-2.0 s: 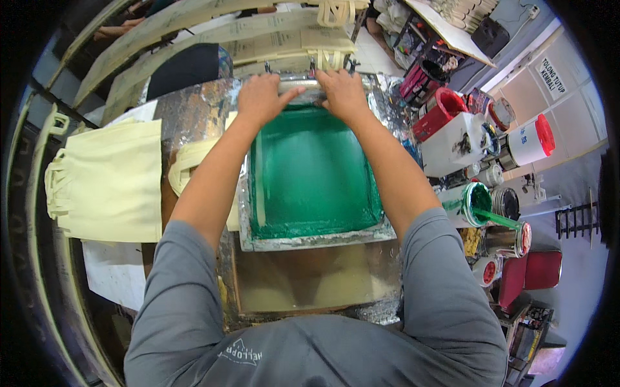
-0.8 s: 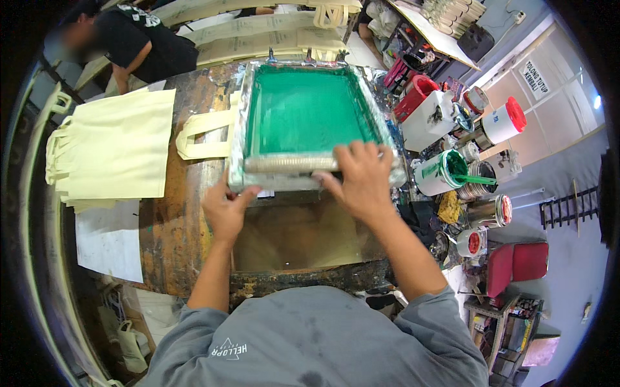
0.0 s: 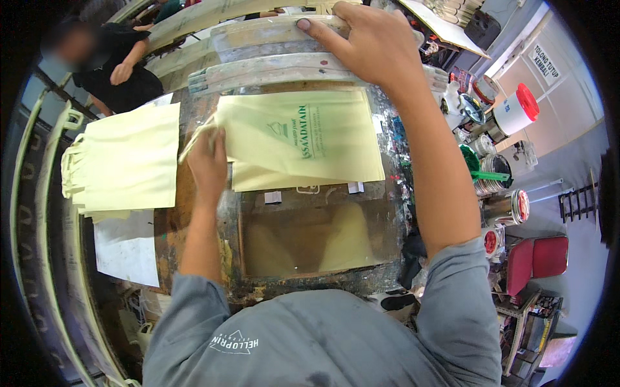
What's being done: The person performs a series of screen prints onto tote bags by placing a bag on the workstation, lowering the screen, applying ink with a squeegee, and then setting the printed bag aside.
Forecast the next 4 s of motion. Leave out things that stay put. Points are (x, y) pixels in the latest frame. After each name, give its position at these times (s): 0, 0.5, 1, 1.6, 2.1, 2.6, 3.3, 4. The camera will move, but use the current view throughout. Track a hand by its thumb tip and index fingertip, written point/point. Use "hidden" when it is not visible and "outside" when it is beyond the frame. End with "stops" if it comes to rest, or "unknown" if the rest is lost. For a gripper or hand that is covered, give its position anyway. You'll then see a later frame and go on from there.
wooden squeegee: (310, 34) (312, 34) (312, 96) (312, 147) (312, 118) (299, 81) (310, 166) (306, 108)
green-inked printing screen frame: (305, 68) (311, 67) (271, 63) (307, 127) (310, 136) (307, 131) (307, 131) (308, 102)
cream tote bag: (289, 134) (146, 148) (157, 149) (157, 149) hidden hidden hidden hidden
cream tote bag: (300, 178) (300, 178) (301, 141) (235, 145) stops
left hand: (218, 132)/(211, 131) (113, 139)/(92, 140) (348, 214)/(331, 168) (280, 204)/(247, 173) (284, 219)/(245, 183) (297, 98)/(272, 71) (309, 181)/(281, 168) (253, 161)/(223, 139)
right hand: (302, 27)/(346, 30) (295, 28)/(336, 17) (296, 12)/(345, 28) (337, 161)/(339, 133) (325, 127)/(325, 110) (318, 92)/(316, 72) (339, 174)/(332, 156) (313, 119)/(350, 105)

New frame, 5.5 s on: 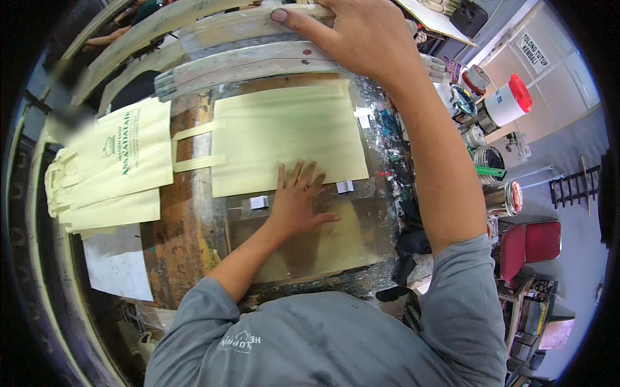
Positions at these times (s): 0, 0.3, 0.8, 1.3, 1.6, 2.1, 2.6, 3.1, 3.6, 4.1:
wooden squeegee: (281, 27) (272, 27) (291, 125) (302, 161) (289, 90) (279, 75) (293, 128) (304, 177) (287, 78) (267, 30)
green-inked printing screen frame: (291, 58) (283, 60) (288, 115) (294, 128) (295, 132) (293, 134) (293, 134) (293, 134) (294, 102) (267, 69)
cream tote bag: (289, 138) (294, 141) (215, 152) (215, 152) (215, 152) (215, 152) (215, 152) (215, 152) (215, 152) (282, 138)
left hand: (330, 222)/(319, 174) (342, 224)/(330, 177) (258, 186)/(224, 152) (273, 220)/(231, 184) (273, 223)/(230, 187) (279, 83)/(254, 64) (288, 136)/(258, 137) (276, 207)/(242, 182) (227, 158)/(193, 138) (224, 162)/(219, 160)
right hand: (280, 19)/(334, 31) (277, 9)/(335, 30) (317, 136)/(325, 105) (318, 167)/(319, 150) (304, 101)/(303, 83) (301, 85)/(296, 65) (319, 137)/(311, 118) (321, 182)/(318, 163) (299, 90)/(329, 70) (289, 28)/(332, 22)

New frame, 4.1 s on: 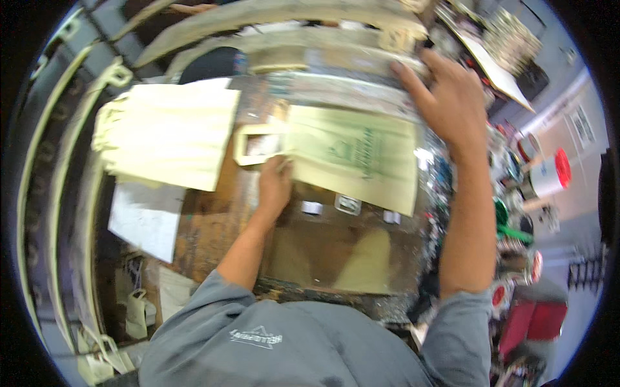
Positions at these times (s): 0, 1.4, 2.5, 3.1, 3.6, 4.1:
wooden squeegee: (373, 60) (372, 74) (392, 77) (364, 190) (362, 103) (360, 91)
green-inked printing screen frame: (358, 92) (364, 98) (373, 102) (366, 155) (360, 159) (359, 164)
cream tote bag: (349, 157) (134, 129) hidden hidden hidden hidden
cream tote bag: hidden (216, 136) (361, 166) (293, 149) stops
left hand: (289, 161)/(284, 158) (255, 172)/(262, 157) (394, 197)/(367, 153) (318, 226)/(287, 184) (317, 227)/(287, 184) (361, 94)/(338, 83)
right hand: (394, 65)/(425, 70) (399, 81)/(425, 78) (386, 86)/(418, 85) (380, 204)/(383, 184) (377, 118)/(380, 97) (377, 102)/(378, 87)

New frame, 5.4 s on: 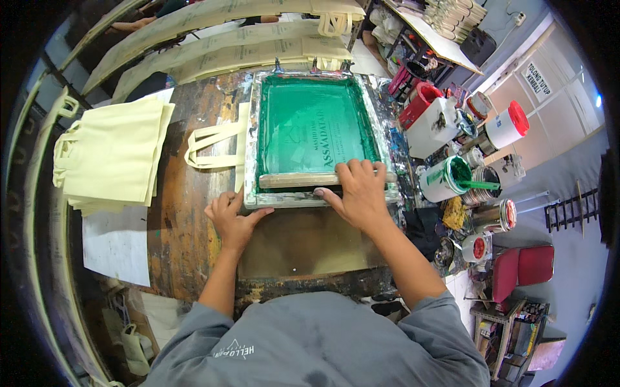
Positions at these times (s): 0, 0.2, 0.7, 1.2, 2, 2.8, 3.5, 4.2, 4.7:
wooden squeegee: (325, 180) (322, 118) (307, 28) (318, 39) (321, 45) (310, 51) (320, 44) (316, 141) (315, 134)
green-inked printing screen frame: (318, 134) (314, 108) (297, 63) (310, 71) (308, 74) (300, 83) (325, 70) (313, 134) (313, 142)
cream tote bag: (239, 145) (239, 145) (307, 135) (162, 125) (100, 157) (100, 157) hidden hidden hidden
cream tote bag: hidden hidden hidden hidden hidden (156, 152) (308, 147) (245, 139) (245, 139)
left hand: (270, 211)/(246, 184) (258, 168)/(231, 144) (246, 164)/(248, 157) (87, 129)/(89, 128) (143, 201)/(138, 182) (207, 174)/(208, 163) (368, 218)/(359, 177) (280, 203)/(248, 171) (283, 222)/(245, 182)
right hand: (322, 193)/(342, 176) (327, 128)/(361, 118) (338, 27)/(373, 39) (352, 34)/(378, 31) (352, 46)/(375, 45) (342, 52)/(373, 53) (325, 26)/(368, 50) (339, 158)/(345, 130) (327, 144)/(332, 128)

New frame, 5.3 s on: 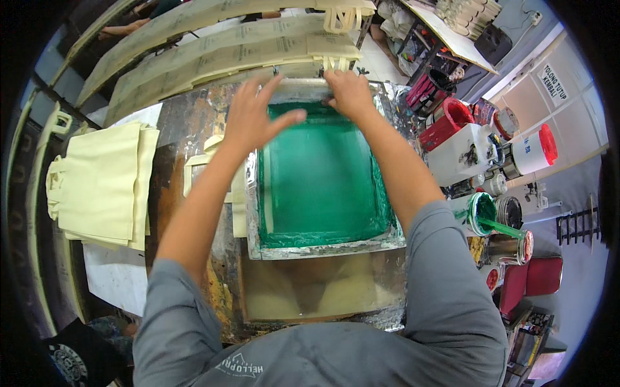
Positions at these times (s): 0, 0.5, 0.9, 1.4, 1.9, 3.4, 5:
wooden squeegee: (302, 92) (315, 146) (318, 206) (325, 199) (296, 45) (311, 71) (305, 50)
green-inked printing screen frame: (318, 172) (318, 172) (318, 172) (323, 156) (284, 87) (296, 107) (321, 83)
cream tote bag: (238, 198) (238, 198) (238, 198) (238, 198) (309, 171) (80, 217) hidden
bunch of cream tote bags: hidden hidden hidden hidden hidden (132, 170) (314, 168)
left hand: (299, 122)/(273, 85) (306, 152)/(276, 147) (313, 232)/(282, 211) (257, 228)/(226, 198) (280, 214)/(243, 188) (134, 184)/(128, 185) (323, 144)/(313, 102)
right hand: (329, 100)/(329, 79) (338, 155)/(336, 135) (343, 218)/(344, 202) (335, 217)/(369, 189) (347, 49)/(400, 63) (354, 74)/(397, 74) (336, 29)/(394, 65)

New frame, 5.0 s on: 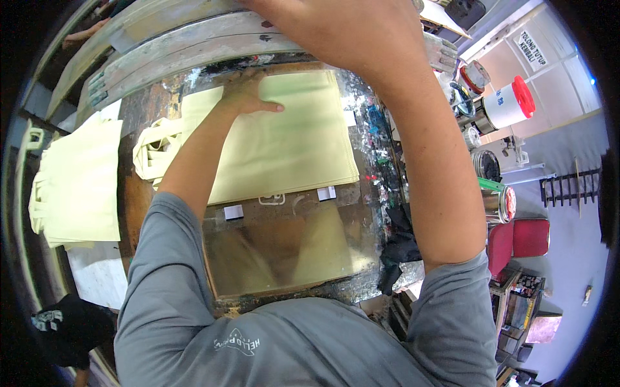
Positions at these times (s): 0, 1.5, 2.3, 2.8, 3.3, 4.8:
wooden squeegee: (203, 10) (215, 14) (281, 168) (263, 67) (261, 60) (283, 191)
green-inked printing screen frame: (242, 41) (246, 51) (282, 124) (283, 136) (276, 139) (275, 127)
bunch of cream tote bags: (271, 135) (265, 141) (175, 167) stops
left hand: (279, 111)/(267, 70) (229, 126)/(197, 96) (247, 228)/(203, 197) (244, 234)/(199, 202) (266, 62)/(238, 50) (228, 218)/(198, 195)
right hand: outside/(305, 4) outside/(312, 10) (301, 172)/(302, 153) (284, 76)/(279, 53) (284, 71)/(282, 48) (294, 201)/(297, 179)

